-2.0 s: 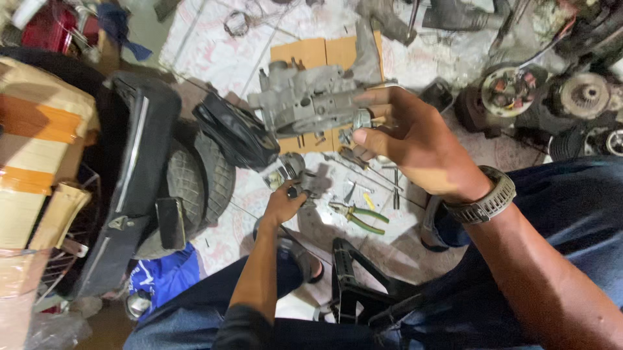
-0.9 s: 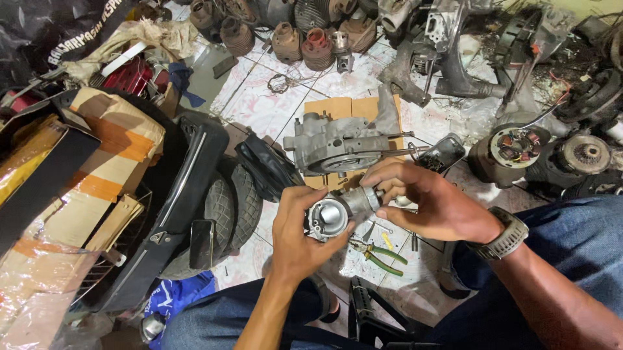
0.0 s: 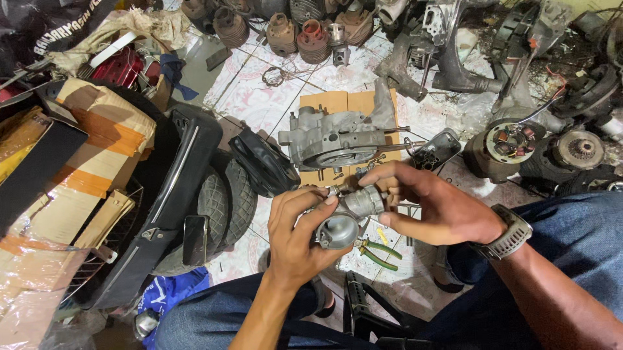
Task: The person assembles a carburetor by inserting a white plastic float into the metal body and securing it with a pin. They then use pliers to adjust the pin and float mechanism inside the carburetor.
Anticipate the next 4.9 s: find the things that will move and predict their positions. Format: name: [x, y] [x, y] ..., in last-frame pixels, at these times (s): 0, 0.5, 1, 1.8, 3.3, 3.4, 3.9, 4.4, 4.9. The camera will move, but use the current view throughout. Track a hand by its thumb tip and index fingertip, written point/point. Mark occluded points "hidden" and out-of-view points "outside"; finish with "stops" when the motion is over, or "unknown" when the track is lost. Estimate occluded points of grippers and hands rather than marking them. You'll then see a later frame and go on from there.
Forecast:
metal carburetor body: [341, 223] [338, 220] [336, 217] [338, 217] [356, 197] [348, 193] [332, 175] [356, 160] [367, 163]
round metal carburetor top cap: [374, 199] [374, 200] [373, 198] [375, 201] [392, 188] [388, 185] [393, 159] [396, 137] [397, 128]
left hand: [358, 232]/[333, 202] [354, 224]/[328, 195] [352, 221]/[324, 194] [353, 223]/[326, 196] [368, 209]/[340, 175] [360, 204]/[329, 173] [349, 204]/[352, 171] [317, 167]/[334, 148] [333, 172]/[344, 168]
right hand: [382, 218]/[360, 183] [384, 218]/[364, 179] [390, 201]/[374, 189] [391, 196]/[385, 205] [377, 211]/[354, 165] [382, 208]/[363, 161] [351, 200]/[332, 183] [393, 159]/[396, 127] [401, 147]/[397, 118]

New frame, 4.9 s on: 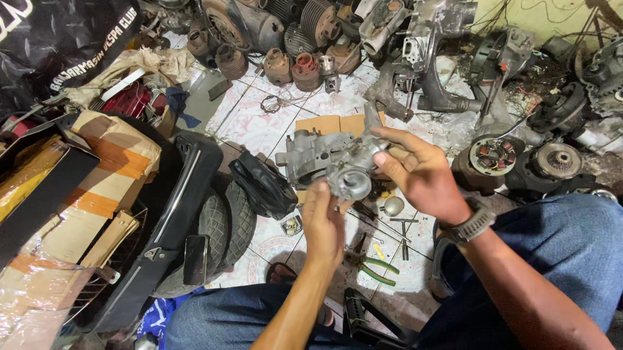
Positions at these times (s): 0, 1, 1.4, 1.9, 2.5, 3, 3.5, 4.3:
metal carburetor body: [351, 176] [339, 166] [331, 166] [329, 165] [324, 167] [357, 211] [347, 202] [353, 203]
round metal carburetor top cap: [376, 144] [362, 172] [357, 183] [356, 184] [349, 184] [362, 191] [357, 192] [364, 189]
left hand: [322, 185]/[332, 182] [357, 188]/[329, 167] [345, 181]/[334, 170] [340, 181]/[332, 172] [330, 179]/[322, 170] [349, 199]/[360, 210] [342, 190]/[350, 197] [342, 191]/[354, 200]
right hand: [380, 160]/[374, 135] [360, 185]/[353, 171] [355, 185]/[352, 168] [355, 187]/[353, 171] [348, 202]/[354, 172] [355, 199]/[363, 181] [351, 207]/[355, 182] [355, 199]/[361, 179]

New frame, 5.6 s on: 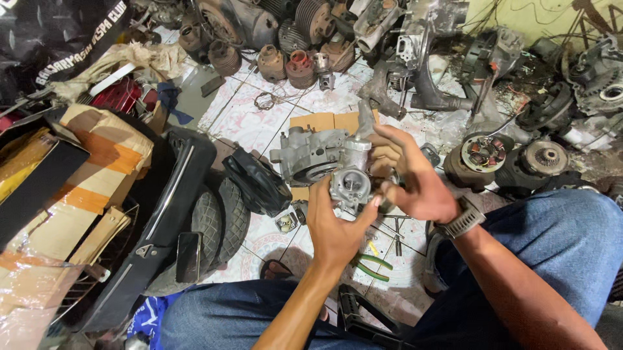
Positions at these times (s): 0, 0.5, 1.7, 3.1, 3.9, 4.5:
metal carburetor body: [350, 181] [339, 177] [360, 182] [363, 201] [355, 199] [360, 196]
round metal carburetor top cap: [358, 146] [339, 140] [366, 144] [365, 170] [360, 167] [362, 163]
left hand: [375, 198]/[335, 173] [350, 194]/[325, 173] [373, 199]/[345, 179] [342, 179]/[355, 177] [331, 173]/[366, 183] [333, 171]/[364, 186]
right hand: [382, 187]/[377, 126] [350, 199]/[342, 178] [372, 184]/[363, 142] [367, 209]/[357, 162] [370, 197]/[354, 163] [365, 203]/[358, 159]

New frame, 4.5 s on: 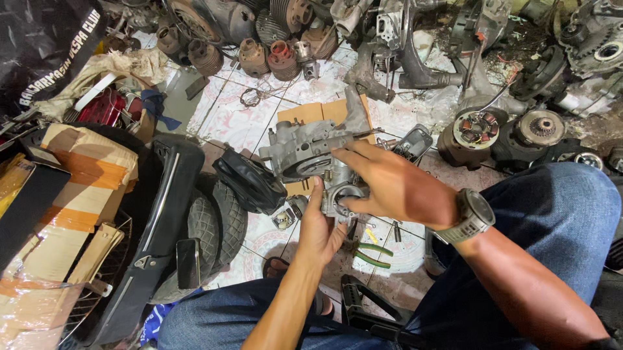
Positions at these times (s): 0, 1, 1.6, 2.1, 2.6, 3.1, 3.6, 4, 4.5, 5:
metal carburetor body: [342, 193] [338, 194] [334, 193] [323, 192] [330, 188] [329, 185] [315, 191] [309, 194] [294, 193] [207, 211]
round metal carburetor top cap: [341, 158] [336, 159] hidden hidden hidden [336, 157] [329, 163] [324, 167] [297, 165] [177, 182]
left hand: [313, 169]/[347, 182] [310, 174]/[338, 182] [304, 176]/[334, 168] [275, 168]/[324, 139] [303, 160]/[332, 151] [314, 176]/[320, 150] [323, 183]/[306, 159] [313, 183]/[302, 160] [269, 177]/[280, 163] [166, 209]/[199, 183]
right hand: [346, 201]/[334, 155] [343, 194]/[331, 157] [343, 203]/[320, 156] [335, 210]/[309, 151] [335, 204]/[317, 140] [345, 169]/[326, 119] [326, 165]/[347, 175] [319, 166]/[339, 175] [330, 155]/[301, 150] [290, 205]/[289, 200]

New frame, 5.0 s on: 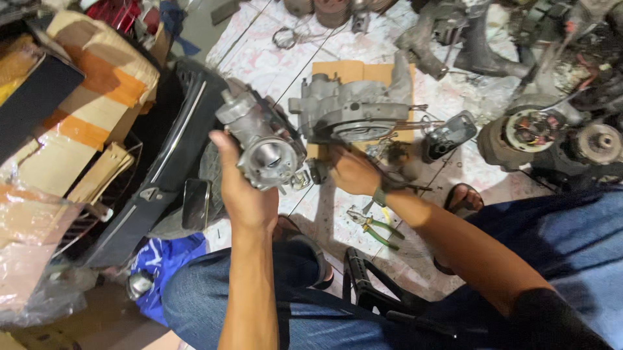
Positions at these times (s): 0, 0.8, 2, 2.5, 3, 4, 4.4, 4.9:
metal carburetor body: [264, 151] [205, 162] [232, 145] [252, 168] [246, 179] [196, 168] stops
round metal carburetor top cap: [237, 107] [168, 124] [196, 113] [221, 136] [220, 147] [151, 153] stops
white plastic float: [300, 179] [300, 179] [309, 162] [282, 125] [267, 150] [205, 135] stops
left hand: [220, 138]/[259, 115] [150, 155]/[213, 132] [195, 126]/[222, 116] [238, 141]/[263, 140] [236, 152]/[256, 149] [163, 155]/[194, 151] stops
right hand: [325, 164]/[323, 158] [299, 191]/[299, 172] [305, 178]/[307, 150] [287, 133]/[275, 103] [279, 160]/[257, 123] [304, 184]/[302, 182] [307, 181]/[306, 179] [302, 176]/[301, 174]

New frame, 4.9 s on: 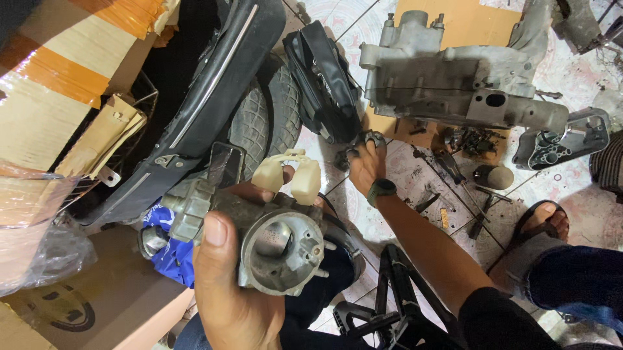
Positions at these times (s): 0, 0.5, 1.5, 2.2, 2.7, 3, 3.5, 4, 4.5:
left hand: [214, 226]/[265, 196] [214, 226]/[263, 197] [217, 228]/[265, 196] [218, 226]/[267, 196] [219, 227]/[269, 197] [221, 224]/[268, 196] [222, 227]/[272, 197] [225, 226]/[272, 197] [227, 225]/[274, 196]
right hand: [355, 155]/[353, 151] [355, 172]/[352, 169] [353, 171]/[354, 172] [354, 174]/[357, 176] [356, 176]/[358, 174] [355, 176]/[356, 176] [363, 183]/[357, 173] [357, 179]/[355, 178] [350, 165]/[360, 177]

